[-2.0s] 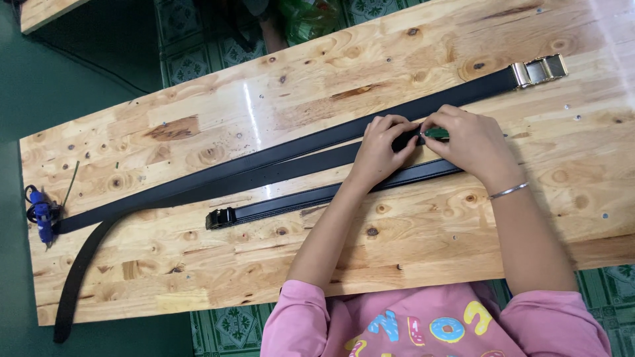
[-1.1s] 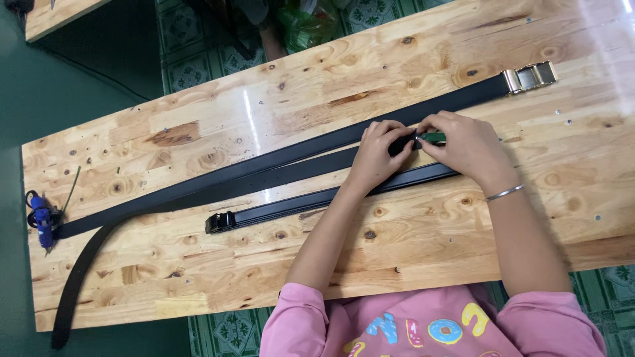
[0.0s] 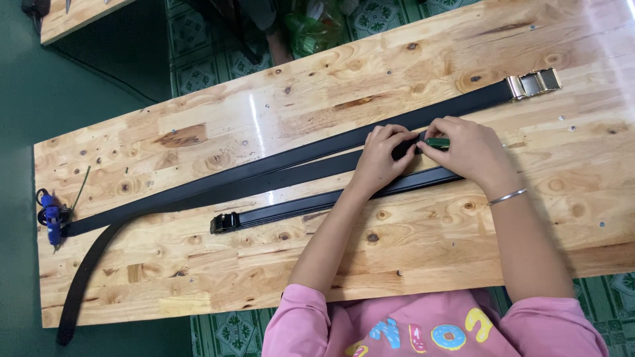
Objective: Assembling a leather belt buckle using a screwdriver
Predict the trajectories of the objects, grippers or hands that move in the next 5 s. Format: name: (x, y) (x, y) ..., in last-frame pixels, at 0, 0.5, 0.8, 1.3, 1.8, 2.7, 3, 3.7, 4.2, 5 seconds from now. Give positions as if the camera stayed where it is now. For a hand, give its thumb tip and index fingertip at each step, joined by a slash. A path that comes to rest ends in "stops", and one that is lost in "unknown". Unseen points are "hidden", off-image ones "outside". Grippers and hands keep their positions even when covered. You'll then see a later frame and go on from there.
green-handled screwdriver: (439, 143) (437, 143) (438, 142) (438, 143) (451, 116) (443, 121) (440, 122) (437, 118) (433, 127) (431, 129)
right hand: (426, 148)/(428, 139) (425, 148)/(425, 138) (425, 147)/(427, 138) (425, 148)/(425, 135) (435, 121)/(437, 116) (426, 122)/(432, 124) (424, 124)/(430, 124) (427, 121)/(423, 102) (423, 125)/(423, 109) (424, 122)/(424, 113)

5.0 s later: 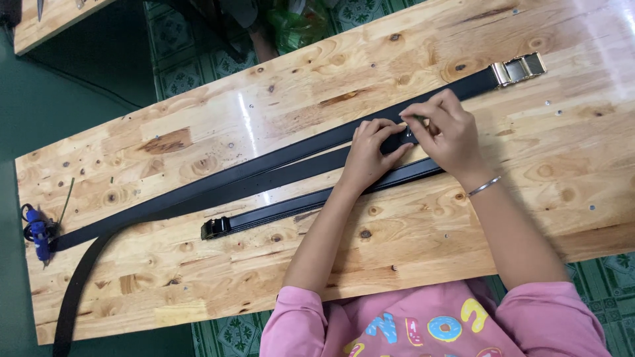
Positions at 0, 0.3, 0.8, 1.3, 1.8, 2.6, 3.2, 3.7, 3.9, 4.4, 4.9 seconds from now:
green-handled screwdriver: (416, 122) (414, 122) (413, 125) (415, 120) (419, 121) (414, 123) (423, 111) (419, 118) (422, 116) (415, 121) (415, 122)
right hand: (409, 115)/(408, 106) (413, 108)/(404, 96) (412, 114)/(402, 98) (414, 112)/(406, 95) (407, 116)/(403, 103) (419, 110)/(407, 89) (415, 109)/(412, 91) (409, 112)/(403, 100) (415, 112)/(405, 94) (413, 111)/(402, 96) (413, 114)/(405, 105)

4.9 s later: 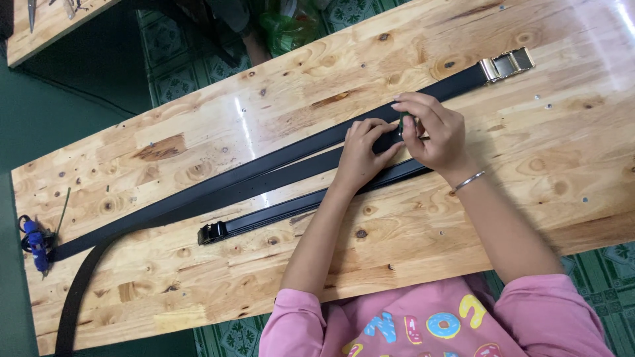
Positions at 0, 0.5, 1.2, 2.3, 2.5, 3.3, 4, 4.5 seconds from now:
green-handled screwdriver: (403, 121) (417, 120) (416, 119) (410, 110) (410, 110) (416, 123) (428, 116) (429, 114)
left hand: (401, 144)/(395, 127) (402, 144)/(395, 127) (400, 144)/(395, 126) (400, 145)/(394, 126) (400, 145)/(394, 127) (401, 145)/(394, 127) (410, 136)/(407, 123) (410, 133)/(407, 124)
right hand: (401, 114)/(393, 105) (398, 111)/(400, 104) (400, 112)/(408, 113) (404, 110)/(403, 114) (403, 109)/(402, 114) (397, 114)/(422, 124) (407, 102)/(429, 122) (412, 98)/(428, 117)

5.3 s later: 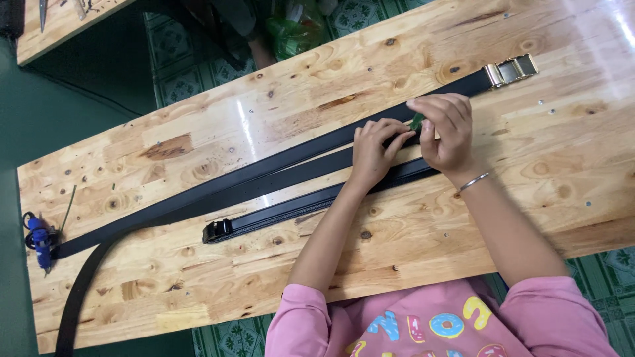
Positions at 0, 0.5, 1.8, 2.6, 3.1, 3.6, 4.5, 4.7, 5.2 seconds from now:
left hand: (411, 134)/(411, 129) (408, 134)/(412, 127) (393, 123)/(393, 122) (395, 123)/(395, 123) (390, 123)/(388, 125) (398, 126)/(397, 127) (396, 126)/(393, 126) (392, 123)/(399, 116) (395, 126)/(396, 117)
right hand: (425, 121)/(409, 103) (417, 118)/(409, 108) (412, 113)/(402, 103) (411, 111)/(408, 102) (416, 112)/(404, 99) (415, 118)/(405, 101) (417, 114)/(403, 92) (414, 111)/(404, 95) (413, 111)/(403, 98)

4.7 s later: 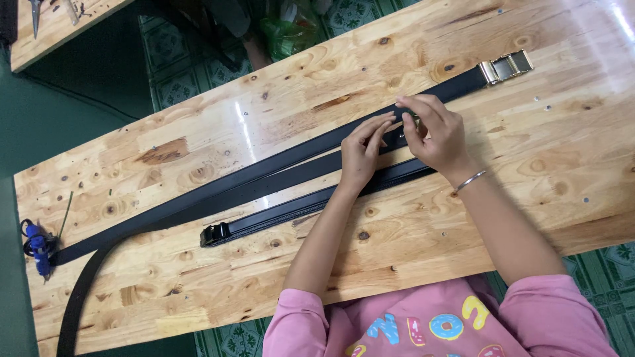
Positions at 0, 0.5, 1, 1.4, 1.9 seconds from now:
green-handled screwdriver: (409, 117) (409, 117) (408, 126) (416, 120) (425, 121)
left hand: (387, 123)/(394, 116) (390, 126)/(391, 118) (364, 119)/(364, 155) (365, 119)/(371, 157) (368, 119)/(371, 157)
right hand: (409, 111)/(397, 96) (407, 111)/(397, 98) (411, 113)/(400, 107) (426, 113)/(406, 100) (408, 112)/(412, 101)

